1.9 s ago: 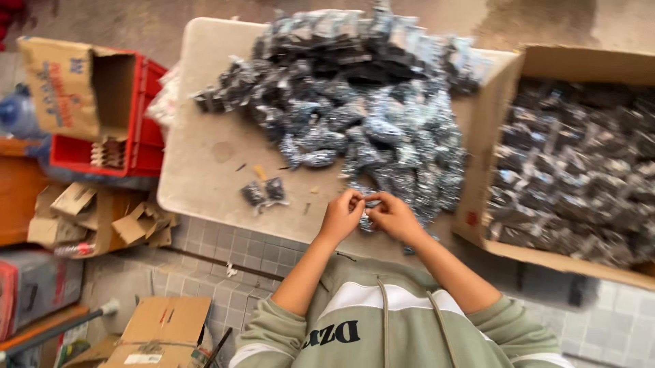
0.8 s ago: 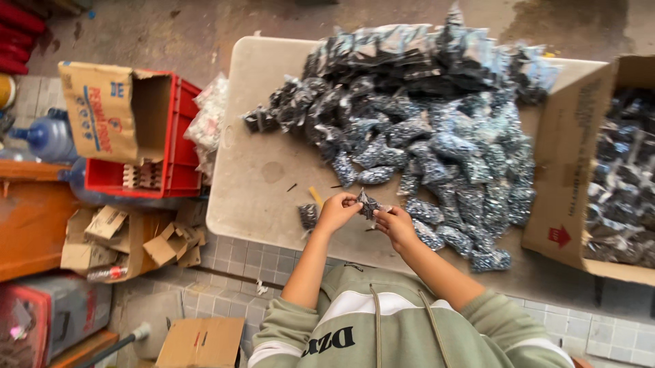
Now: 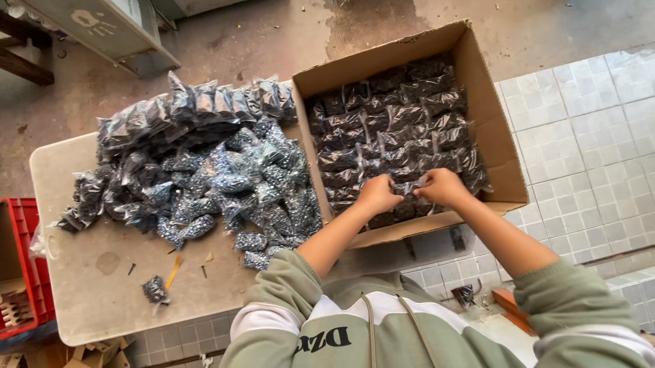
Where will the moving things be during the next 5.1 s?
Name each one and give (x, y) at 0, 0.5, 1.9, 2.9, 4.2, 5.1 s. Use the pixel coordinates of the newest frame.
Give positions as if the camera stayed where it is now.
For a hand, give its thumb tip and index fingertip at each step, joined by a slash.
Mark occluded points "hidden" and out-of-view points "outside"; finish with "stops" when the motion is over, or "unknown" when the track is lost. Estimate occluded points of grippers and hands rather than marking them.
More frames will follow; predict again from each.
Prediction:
small bag of black screws: (156, 290) (156, 290) (170, 285) (306, 196) (432, 186) hidden
left hand: (402, 199)/(392, 187) (393, 199)/(380, 180) (176, 279)/(176, 267) (306, 204)/(299, 185) (418, 197)/(410, 192) (327, 189)/(327, 179)
right hand: (413, 195)/(423, 185) (411, 196)/(422, 195) (189, 293)/(201, 291) (326, 197)/(336, 189) (433, 185)/(446, 191) (328, 186)/(325, 182)

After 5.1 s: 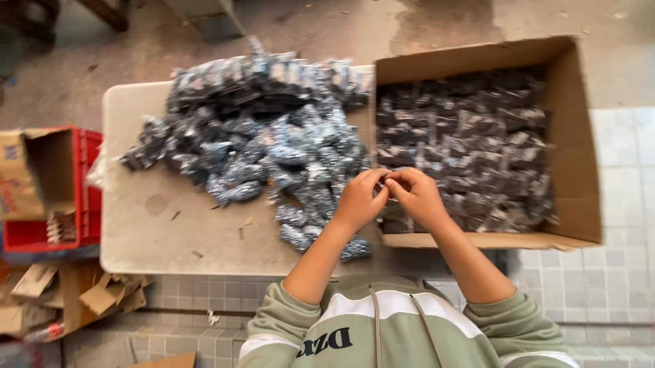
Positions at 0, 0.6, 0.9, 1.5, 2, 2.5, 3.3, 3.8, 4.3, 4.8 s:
small bag of black screws: hidden hidden hidden hidden hidden (225, 221) (225, 221) (225, 221) (225, 221) (251, 231)
bunch of bags of black screws: (169, 141) (169, 141) (183, 141) (199, 140) (201, 164) (192, 190) (210, 198) (207, 214) (201, 220) (219, 219)
left hand: (388, 185)/(391, 175) (228, 192)/(228, 187) (185, 150)/(183, 144) (192, 129)/(190, 123) (193, 161)/(188, 153) (168, 177)/(159, 167) (187, 167)/(192, 162) (193, 203)/(198, 193) (201, 255)/(179, 241) (226, 255)/(215, 251)
right hand: (388, 182)/(386, 178) (235, 198)/(243, 181) (208, 161)/(197, 136) (201, 144)/(200, 126) (209, 169)/(210, 155) (206, 171)/(205, 156) (188, 151)/(189, 149) (196, 189)/(195, 189) (200, 211)/(192, 207) (252, 239)/(255, 222)

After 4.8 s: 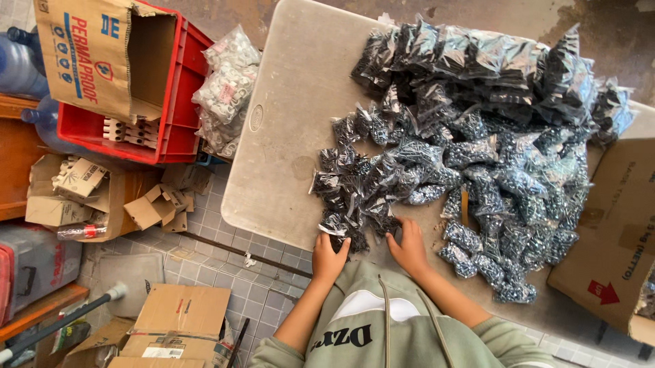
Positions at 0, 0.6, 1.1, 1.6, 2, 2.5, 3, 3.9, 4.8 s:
small bag of black screws: (389, 227) (393, 225) (433, 239) (631, 274) outside outside outside hidden hidden
left hand: (349, 240)/(331, 230) (386, 238)/(377, 230) (425, 244)/(417, 224) (631, 285)/(619, 257) outside outside outside (397, 226)/(387, 217) (421, 215)/(415, 205)
right hand: (388, 235)/(395, 217) (387, 240)/(395, 215) (443, 242)/(442, 236) (637, 281)/(640, 276) outside outside outside (412, 224)/(412, 205) (430, 217)/(437, 211)

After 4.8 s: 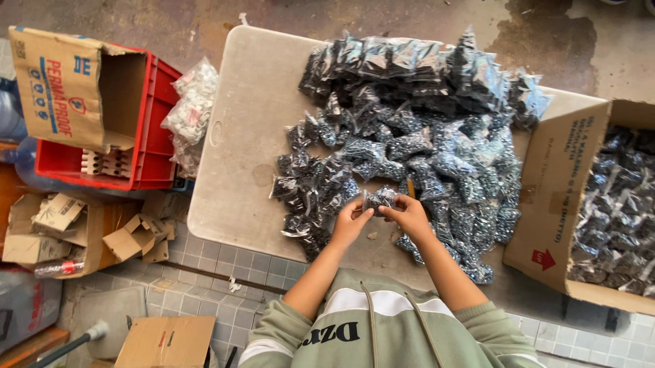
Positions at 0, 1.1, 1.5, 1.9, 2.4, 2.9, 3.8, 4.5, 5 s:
small bag of black screws: (379, 200) (647, 264) (646, 279) (652, 280) hidden hidden hidden hidden hidden
small bag of black screws: hidden hidden hidden hidden hidden hidden (380, 213) (437, 227) (584, 254)
left hand: (374, 209)/(369, 201) (641, 272)/(623, 257) (651, 289)/(635, 279) outside/(641, 279) (617, 251)/(608, 239) (360, 201)/(353, 196) (372, 228)/(369, 211) (425, 233)/(418, 212) (586, 276)/(580, 244)
right hand: (381, 209)/(388, 204) (648, 280)/outside (654, 289)/(650, 284) outside/(651, 302) (609, 243)/(607, 227) (373, 213)/(370, 198) (394, 215)/(398, 204) (449, 232)/(452, 224) (590, 270)/(601, 247)

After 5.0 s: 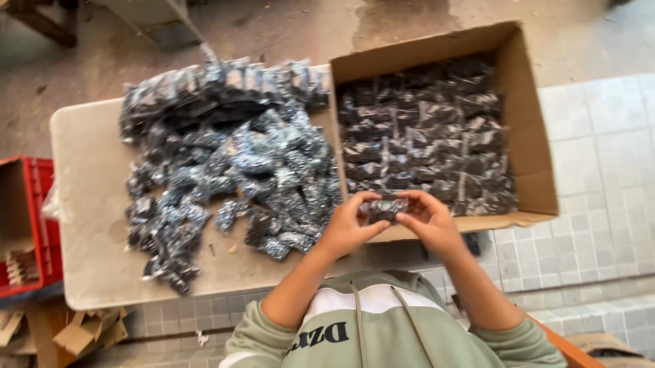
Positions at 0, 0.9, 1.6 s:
small bag of black screws: (386, 208) (450, 208) hidden
left hand: (387, 228)/(379, 200) (444, 208)/(434, 190) (278, 249)/(276, 247)
right hand: (397, 219)/(402, 195) (461, 209)/(470, 205) (296, 256)/(295, 248)

